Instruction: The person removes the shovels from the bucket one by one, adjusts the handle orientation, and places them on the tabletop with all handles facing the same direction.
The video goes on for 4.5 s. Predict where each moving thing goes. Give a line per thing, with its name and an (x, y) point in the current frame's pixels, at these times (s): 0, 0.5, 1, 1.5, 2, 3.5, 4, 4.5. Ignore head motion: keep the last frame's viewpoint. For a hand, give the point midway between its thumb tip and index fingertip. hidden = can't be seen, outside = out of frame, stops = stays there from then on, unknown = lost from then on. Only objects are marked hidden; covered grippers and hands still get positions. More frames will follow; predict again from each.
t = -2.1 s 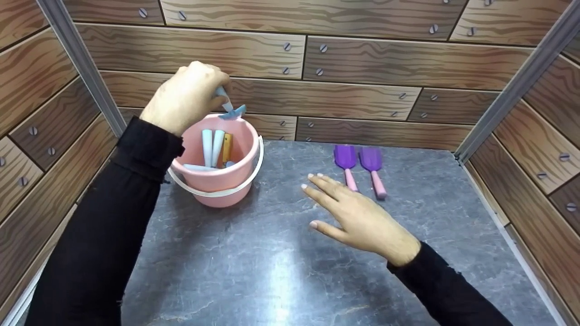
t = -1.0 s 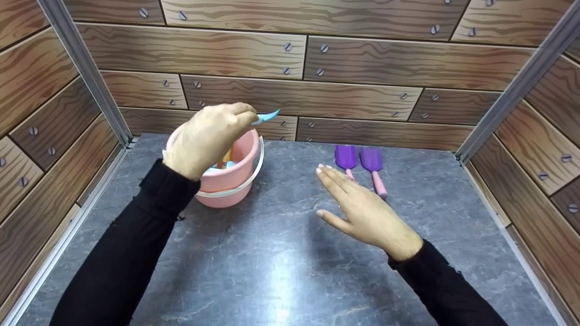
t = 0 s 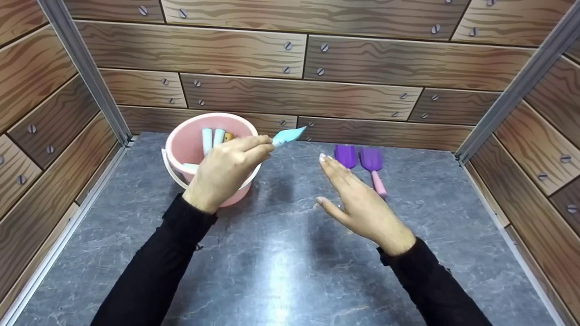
light blue toy shovel: (276, 142) (287, 157) (297, 171) (304, 185) (308, 190) (328, 174) stops
left hand: (282, 157) (289, 171) (298, 185) (308, 198) (310, 202) (313, 196) (315, 200) (314, 201)
right hand: (327, 183) (329, 180) (325, 182) (317, 191) (317, 195) (338, 182) stops

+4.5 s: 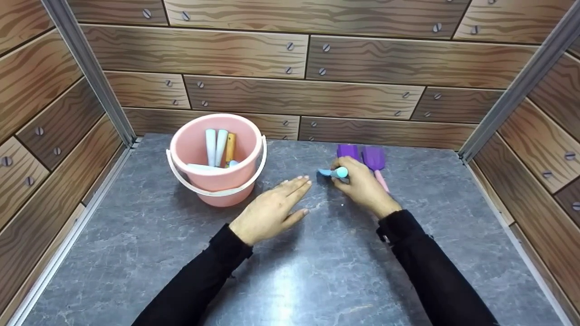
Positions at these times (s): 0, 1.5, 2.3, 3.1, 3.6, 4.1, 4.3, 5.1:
light blue toy shovel: (333, 173) (328, 171) (327, 166) stops
right hand: (340, 180) (332, 189) (330, 190) (331, 177) (336, 177) (337, 180) (336, 182) (325, 189)

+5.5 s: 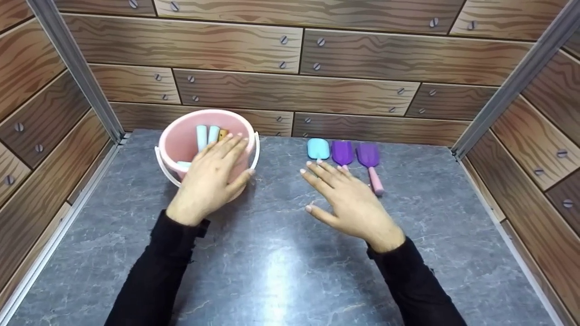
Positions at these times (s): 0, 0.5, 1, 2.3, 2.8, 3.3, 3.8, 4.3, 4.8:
light blue toy shovel: (201, 142) (201, 142) hidden (203, 155) (204, 155) (202, 155) (202, 161) (202, 158) (202, 147)
left hand: (261, 160) (243, 155) (238, 148) (219, 148) (220, 144) (214, 140) (208, 156) (210, 153) (209, 139)
right hand: (313, 193) (305, 199) (300, 204) (294, 210) (295, 209) (297, 208) (298, 207) (300, 206) (302, 204)

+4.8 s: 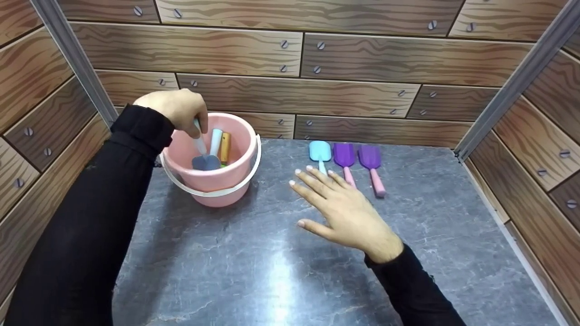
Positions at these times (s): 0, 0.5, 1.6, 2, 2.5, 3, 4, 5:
light blue toy shovel: (201, 148) (201, 136) (208, 104) (221, 102) (240, 106) (258, 114) (290, 144) (311, 186)
left hand: (212, 142) (209, 129) (218, 110) (228, 109) (242, 117) (260, 126) (284, 163) (310, 200)
right hand: (303, 205) (305, 204) (310, 198) (313, 196) unknown

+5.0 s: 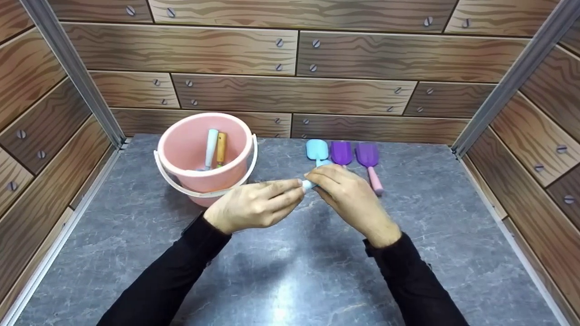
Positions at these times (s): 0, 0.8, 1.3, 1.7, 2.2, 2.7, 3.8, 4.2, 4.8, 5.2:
light blue toy shovel: (308, 185) (321, 183) (325, 177) (305, 171) (296, 172) (298, 172) (294, 166) (295, 162) stops
left hand: (307, 199) (314, 192) (314, 188) (310, 186) (308, 185) (305, 186) (300, 187) (301, 183) (300, 182) (310, 179)
right hand: (318, 187) (325, 184) (331, 174) (339, 171) (338, 175) (341, 176) (333, 182) stops

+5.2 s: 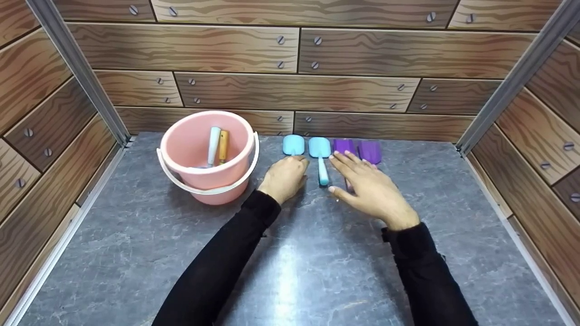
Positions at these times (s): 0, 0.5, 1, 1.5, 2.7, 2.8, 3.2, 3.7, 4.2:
left hand: (312, 177) (324, 158) (322, 149) (307, 148) (246, 148) (246, 150) (242, 162) (240, 163) (238, 166)

